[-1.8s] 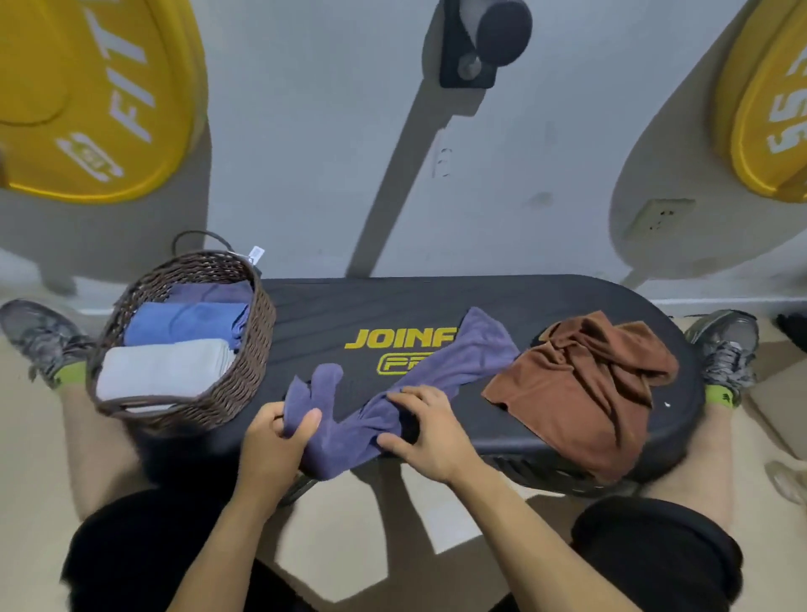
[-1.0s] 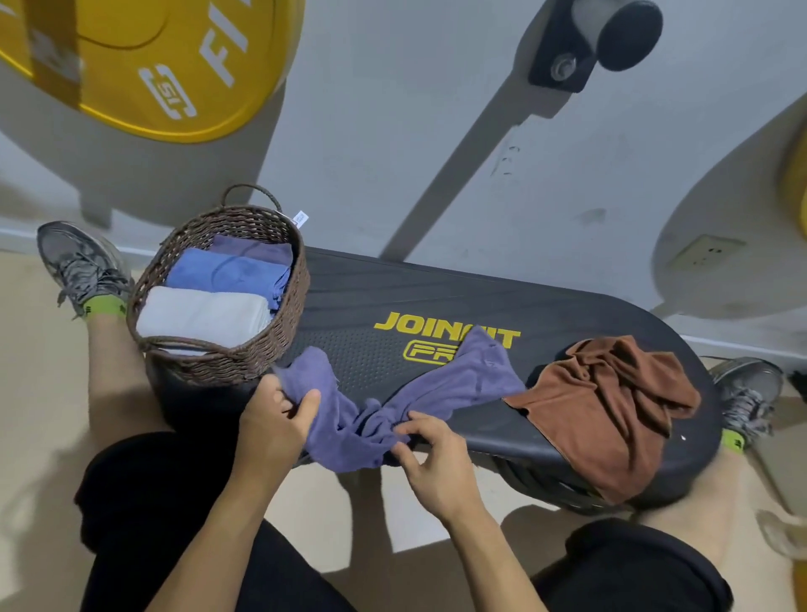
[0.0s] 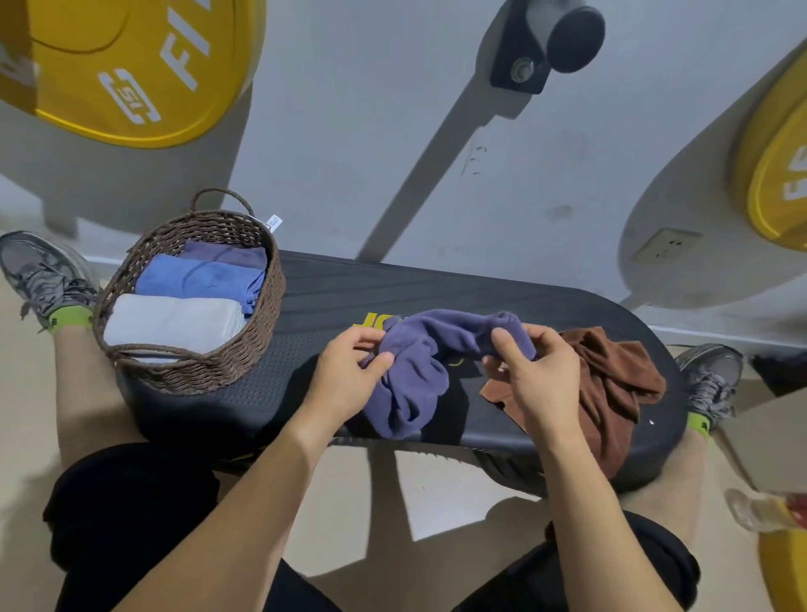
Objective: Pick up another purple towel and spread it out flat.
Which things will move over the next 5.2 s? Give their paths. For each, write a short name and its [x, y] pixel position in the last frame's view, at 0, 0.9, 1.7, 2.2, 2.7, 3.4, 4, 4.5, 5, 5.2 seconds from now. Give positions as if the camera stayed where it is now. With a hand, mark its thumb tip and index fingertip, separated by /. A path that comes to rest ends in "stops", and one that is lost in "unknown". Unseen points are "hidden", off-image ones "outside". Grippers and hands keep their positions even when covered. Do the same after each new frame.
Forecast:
purple towel: [426, 356] [402, 396] [405, 404] [406, 385] [395, 395] [395, 360] [398, 351] [394, 362] [397, 350] [397, 350]
left hand: [389, 356]/[385, 338] [385, 361]/[409, 360] [387, 372]/[391, 364] [428, 388]/[418, 373] [375, 335]/[390, 334] [336, 267]/[347, 279] [346, 263]/[346, 272] [342, 265]/[327, 276] [346, 355]/[328, 340] [364, 421]/[339, 407]
right hand: [498, 332]/[502, 335] [419, 391]/[436, 347] [425, 413]/[422, 397] [414, 390]/[406, 365] [404, 387]/[398, 376] [452, 321]/[443, 310] [477, 271]/[471, 277] [469, 290]/[474, 302] [479, 319]/[494, 322] [474, 380]/[477, 391]

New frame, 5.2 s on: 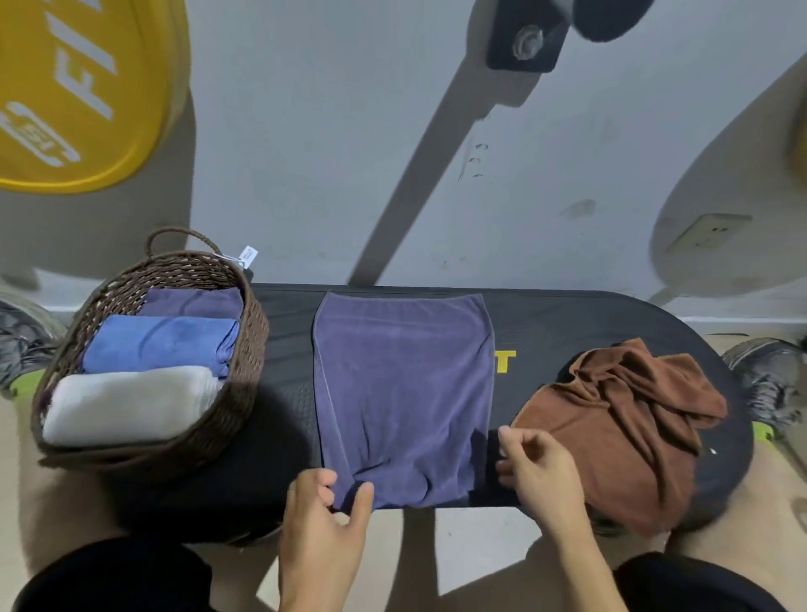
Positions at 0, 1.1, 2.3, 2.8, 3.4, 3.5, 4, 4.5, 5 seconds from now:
purple towel: [403, 397] [405, 379] [399, 411] [410, 444] [409, 478] [408, 476] [413, 494] [412, 464] [406, 410]
left hand: [372, 495]/[339, 485] [317, 375]/[318, 384] [306, 455]/[305, 461] [358, 535]/[336, 471] [362, 570]/[345, 545] [367, 582]/[368, 563] [385, 574]/[373, 564] [343, 459]/[340, 482] [314, 334]/[313, 350]
right hand: [499, 430]/[504, 442] [507, 389]/[527, 386] [483, 425]/[486, 420] [357, 546]/[366, 531] outside/[390, 571] outside/[401, 593] [409, 607]/[405, 605] [493, 559]/[497, 564] [507, 471]/[486, 443]

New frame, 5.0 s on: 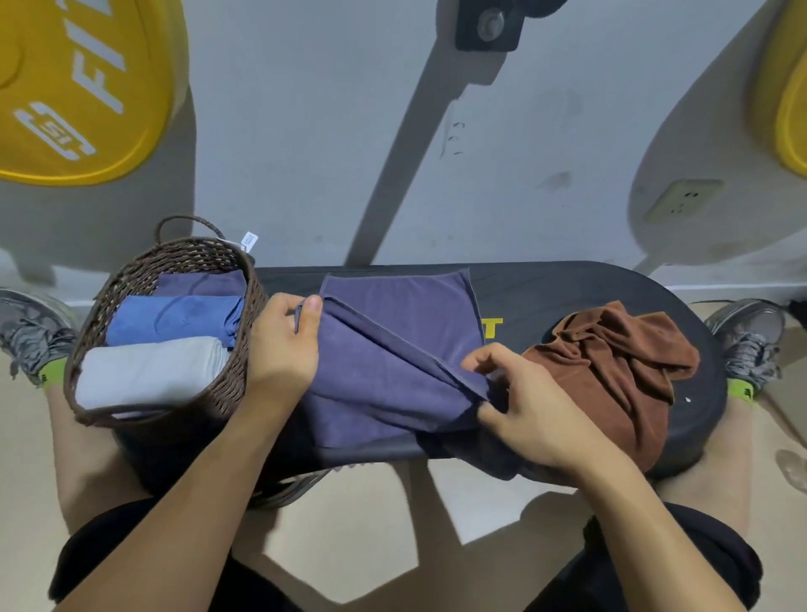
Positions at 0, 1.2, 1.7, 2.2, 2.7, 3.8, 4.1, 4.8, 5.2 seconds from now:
purple towel: [397, 363] [398, 343] [415, 364] [402, 375] [395, 376] [385, 374] stops
left hand: [312, 295]/[311, 310] [334, 415]/[327, 430] [327, 429]/[323, 446] [335, 445]/[325, 464] [326, 447]/[323, 456] [329, 451]/[318, 454] [330, 452]/[323, 464] [331, 454]/[320, 462] [325, 451]/[320, 453]
right hand: [485, 405]/[465, 380] [478, 403]/[480, 405] [537, 411]/[545, 404] [388, 319]/[382, 315] [324, 308]/[334, 296] [333, 310]/[333, 299] [329, 312]/[341, 297] [338, 312]/[339, 300] [334, 305]/[342, 301]

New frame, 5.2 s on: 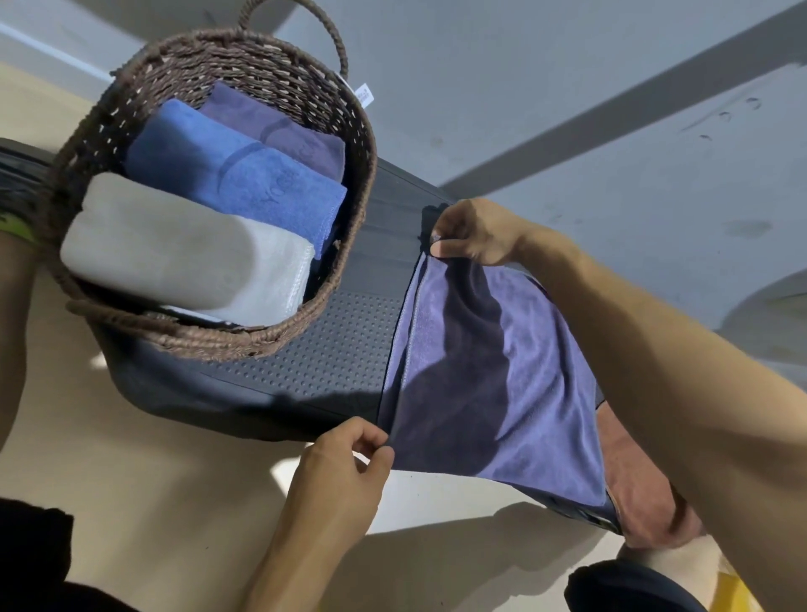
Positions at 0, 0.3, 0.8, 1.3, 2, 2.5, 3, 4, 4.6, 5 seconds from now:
purple towel: [489, 376] [494, 372] [453, 351] [461, 350] [468, 373] [488, 394] [459, 377] stops
left hand: [388, 445]/[387, 449] [399, 439]/[381, 457] [342, 423]/[343, 408] [345, 416]/[337, 413] [319, 425]/[318, 419] [408, 369]/[402, 366] [437, 304]/[418, 259] [440, 304]/[421, 260] [427, 261]/[421, 235] [427, 247]/[423, 235]
right hand: [434, 250]/[444, 249] [443, 243]/[443, 229] [399, 210]/[407, 213] [484, 256]/[496, 248] [558, 493]/[562, 494] [555, 437]/[572, 433] [565, 313]/[559, 326] [559, 305]/[573, 312] [563, 302]/[570, 300] [574, 280]/[578, 276]

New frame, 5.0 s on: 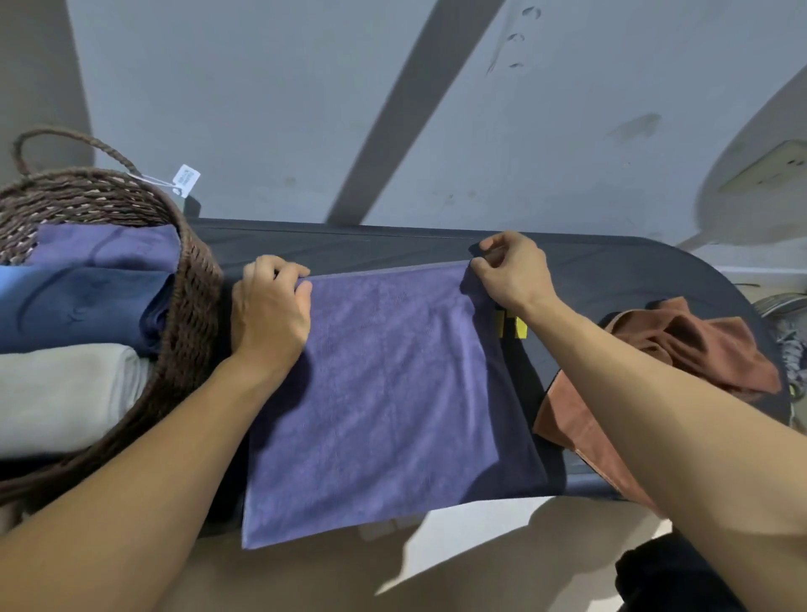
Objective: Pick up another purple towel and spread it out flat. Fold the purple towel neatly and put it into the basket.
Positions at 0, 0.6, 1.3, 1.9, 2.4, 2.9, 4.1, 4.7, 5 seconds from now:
purple towel: [385, 397] [387, 392] [387, 381] [387, 381] [387, 381] [387, 381] [376, 426] [378, 436] [395, 398]
left hand: [305, 287]/[300, 275] [288, 287]/[275, 288] [421, 308]/[417, 265] [386, 460]/[364, 398] [344, 515]/[315, 442] [370, 516]/[388, 484] [246, 458]/[224, 488] [207, 412]/[219, 434] [187, 359]/[194, 385]
right hand: [478, 255]/[482, 249] [471, 253]/[469, 272] [492, 318]/[517, 345] [529, 436]/[547, 436] [449, 483]/[472, 409] [473, 526]/[469, 475] [524, 473]/[523, 475] [531, 408]/[528, 409] [614, 357]/[590, 384]

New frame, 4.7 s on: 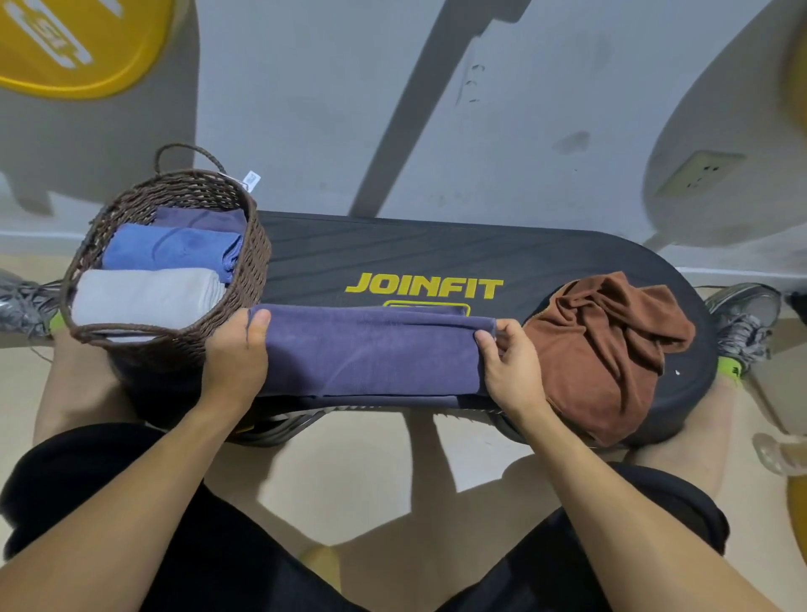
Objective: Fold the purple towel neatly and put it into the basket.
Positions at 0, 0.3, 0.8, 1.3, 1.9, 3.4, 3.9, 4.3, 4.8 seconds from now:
purple towel: [372, 352] [380, 307] [416, 203] [422, 268] [415, 277] [397, 331] [391, 328] [389, 331] [434, 348]
left hand: [259, 313]/[265, 330] [257, 256]/[257, 277] [235, 111]/[243, 150] [261, 158]/[272, 185] [280, 299]/[295, 293] [301, 310]/[295, 322] [359, 327]/[351, 301] [394, 347]/[382, 307] [398, 355]/[388, 315]
right hand: [480, 330]/[479, 332] [520, 275]/[508, 296] [620, 146]/[595, 171] [624, 186]/[611, 210] [553, 310]/[545, 310] [491, 303]/[488, 311] [464, 332]/[499, 347] [450, 342]/[475, 344] [525, 335]/[531, 348]

